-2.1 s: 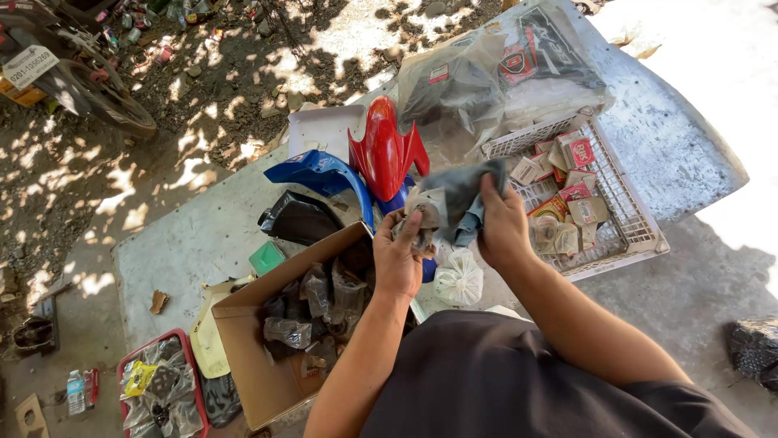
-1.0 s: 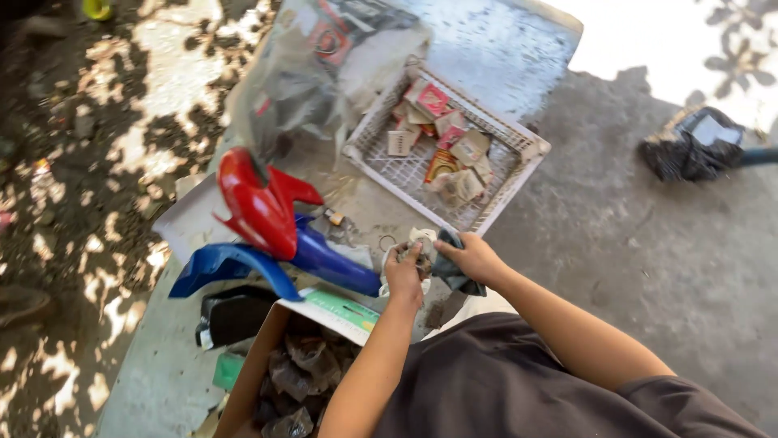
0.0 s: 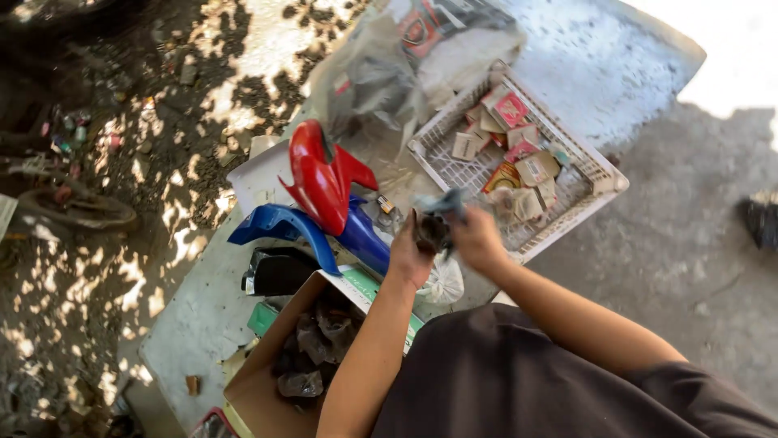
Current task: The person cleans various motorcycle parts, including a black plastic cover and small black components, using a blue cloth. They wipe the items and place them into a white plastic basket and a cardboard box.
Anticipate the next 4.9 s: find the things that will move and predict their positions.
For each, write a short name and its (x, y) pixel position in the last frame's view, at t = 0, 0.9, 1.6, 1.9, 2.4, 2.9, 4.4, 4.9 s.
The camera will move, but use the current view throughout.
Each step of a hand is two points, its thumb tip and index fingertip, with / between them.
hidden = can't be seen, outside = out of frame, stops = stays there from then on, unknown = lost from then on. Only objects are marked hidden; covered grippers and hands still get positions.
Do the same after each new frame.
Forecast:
blue cloth: (442, 209) (399, 226) (378, 204) (342, 296) (370, 244) (393, 253) (372, 263) (370, 289)
small round part in clear bag: (430, 231) (383, 234) (366, 255) (356, 261) (338, 272) (380, 272) hidden (350, 277)
left hand: (409, 213)/(425, 212) (364, 258)/(363, 251) (337, 270)/(330, 267) (312, 272)/(329, 263) (288, 284)/(309, 270) (364, 276)/(360, 267) (359, 283)/(356, 265) (358, 309)/(351, 290)
right hand: (453, 222)/(448, 222) (403, 215)/(402, 231) (381, 211)/(381, 223) (375, 321)/(341, 306) (381, 212)/(385, 234) (386, 228)/(381, 212) (375, 268)/(380, 269) (390, 219)/(361, 209)

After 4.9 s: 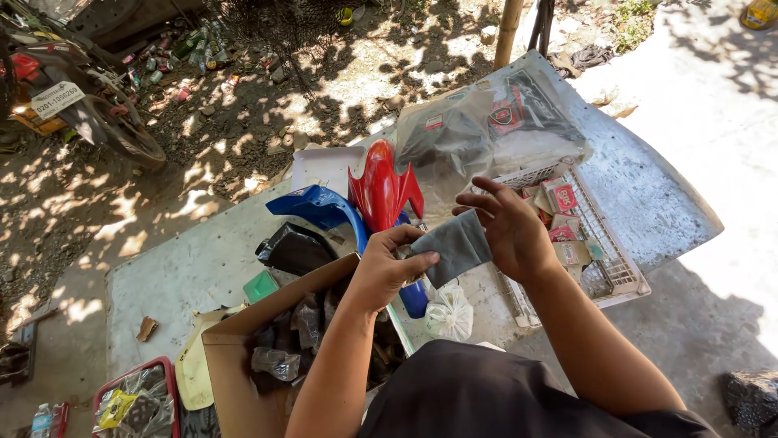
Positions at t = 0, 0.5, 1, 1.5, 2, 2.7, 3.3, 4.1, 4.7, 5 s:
blue cloth: (453, 247) (398, 250) (406, 253) (468, 273) (554, 309) (436, 246) (468, 230) (441, 212) (505, 259) (572, 252)
small round part in clear bag: (405, 252) (401, 253) (397, 254) (407, 263) (535, 302) (594, 282) stops
small black and orange packet: hidden hidden hidden (420, 226) (420, 226) (420, 226) (438, 241) (425, 256) (453, 246) (485, 276)
left hand: (437, 258)/(432, 244) (378, 222)/(394, 229) (372, 227)/(392, 238) (406, 218)/(422, 243) (537, 270)/(536, 280) (417, 236)/(417, 240) (432, 225)/(438, 225) (415, 220)/(425, 232) (455, 209)/(476, 231) (539, 239)/(545, 251)
right hand: (504, 192)/(475, 179) (413, 258)/(394, 240) (433, 257)/(407, 247) (481, 280)/(465, 255) (568, 282)/(559, 290) (430, 248)/(431, 250) (462, 219)/(468, 226) (461, 228)/(437, 221) (528, 278)/(496, 270) (582, 271)/(564, 254)

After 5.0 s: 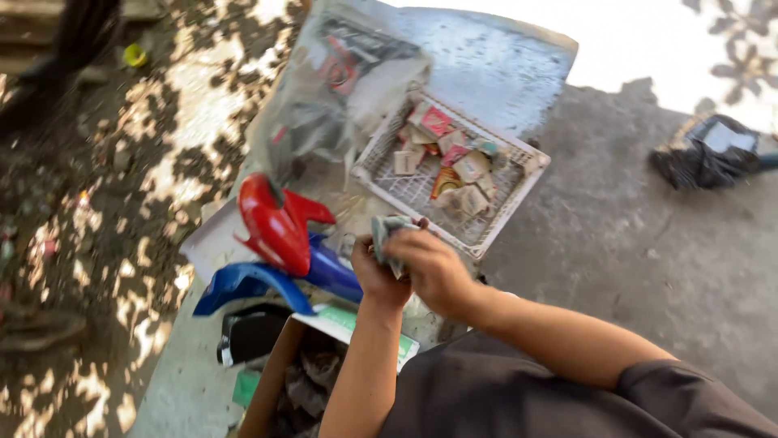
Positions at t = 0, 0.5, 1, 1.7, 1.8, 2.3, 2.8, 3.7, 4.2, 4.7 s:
blue cloth: (389, 240) (472, 253) (412, 254) (346, 238) (347, 238) (387, 233) (391, 240) (411, 242) (421, 251) (350, 268)
small black and orange packet: (385, 248) (448, 232) (480, 176) stops
clear bag of metal rings: (339, 241) (339, 241) (339, 241) (341, 241) (341, 243) (384, 246) (391, 251) (465, 150) stops
knotted white plastic bag: (397, 279) (397, 279) (397, 279) (397, 279) (397, 279) (397, 279) (397, 279) (392, 262) (389, 272) (343, 278)
left hand: (375, 223)/(385, 232) (437, 198)/(433, 207) (386, 249)/(389, 248) (390, 262)/(391, 261) (388, 259)/(388, 258) (383, 257)/(384, 257) (381, 252)/(382, 253) (400, 275)/(397, 277) (390, 281)/(390, 283) (327, 292)/(338, 290)
right hand: (409, 249)/(383, 247) (485, 228)/(477, 234) (410, 252)/(407, 249) (348, 245)/(352, 230) (348, 246)/(352, 232) (383, 240)/(383, 235) (392, 244)/(392, 238) (402, 237)/(409, 228) (419, 246)/(418, 241) (352, 277)/(337, 264)

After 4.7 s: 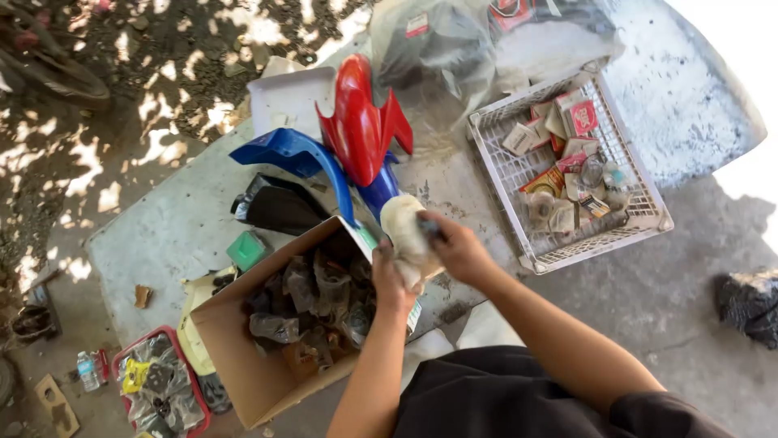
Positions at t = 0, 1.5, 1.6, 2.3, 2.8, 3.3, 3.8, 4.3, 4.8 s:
blue cloth: (429, 227) (403, 243) (401, 196) (377, 286) (460, 229) (363, 246) (343, 283) (347, 295) (391, 237)
knotted white plastic bag: (407, 231) (353, 216) (377, 225) (374, 248) (412, 215) (378, 229) (372, 189) (358, 183) (368, 189)
left hand: (381, 236)/(391, 239) (317, 250)/(318, 236) (365, 279)/(345, 244) (372, 316)/(371, 317) (382, 384)/(377, 326) (348, 272)/(321, 234) (329, 240)/(316, 211) (297, 228)/(305, 208) (294, 224)/(310, 204)
right hand: (425, 239)/(416, 214) (426, 256)/(376, 233) (419, 212)/(370, 182) (393, 297)/(345, 287) (442, 237)/(434, 211) (363, 252)/(340, 230) (350, 298)/(317, 281) (369, 317)/(341, 304) (406, 257)/(380, 242)

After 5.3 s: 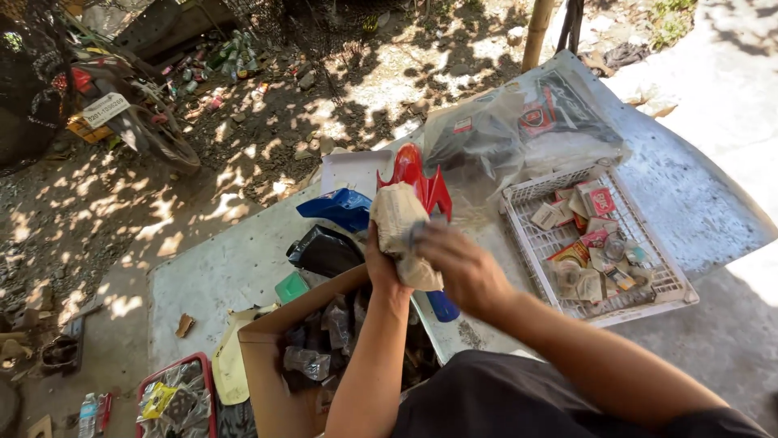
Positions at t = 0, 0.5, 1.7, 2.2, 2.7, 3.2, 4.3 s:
blue cloth: (419, 236) (439, 245) (565, 293) (600, 249) (535, 250) (482, 291) (582, 355)
knotted white plastic bag: (404, 234) (422, 273) (510, 296) (558, 264) (531, 248) stops
white plastic basket: (597, 246) (597, 246) (597, 246) (597, 246) (597, 246) (597, 246) (582, 255)
left hand: (370, 217)/(393, 209) (400, 252)/(404, 223) (526, 258)/(510, 268) (571, 228)/(555, 233) (526, 247)/(528, 255) (474, 288)/(469, 288) (563, 254)/(560, 254)
right hand: (439, 256)/(411, 248) (450, 250)/(426, 239) (543, 290)/(558, 287) (579, 235)/(588, 231) (523, 251)/(530, 245) (483, 280)/(474, 274) (594, 330)/(597, 346)

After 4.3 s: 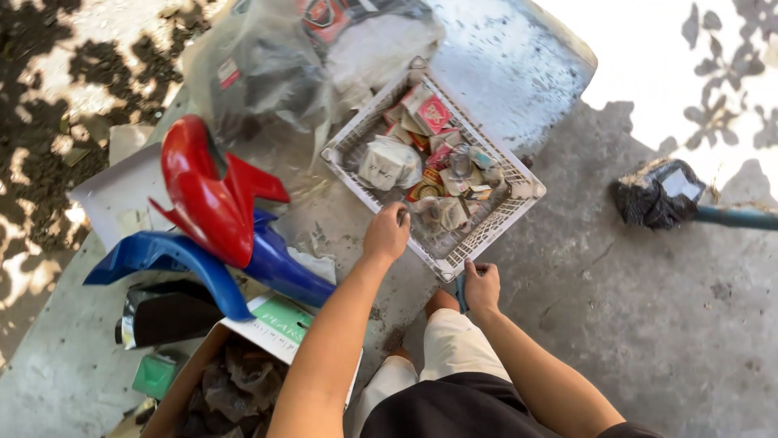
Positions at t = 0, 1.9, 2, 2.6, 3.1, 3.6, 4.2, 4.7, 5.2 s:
blue cloth: (463, 290) hidden hidden (31, 341) (35, 310) (50, 323) (38, 346) (171, 368) (247, 375)
white plastic basket: (433, 173) (236, 219) (131, 279) outside outside outside outside stops
open cardboard box of parts: (243, 377) (243, 377) (243, 377) (243, 377) (243, 377) (243, 377) (243, 377) (248, 384) (267, 395)
left hand: (406, 215)/(405, 211) (97, 319)/(80, 304) outside outside outside outside outside outside outside

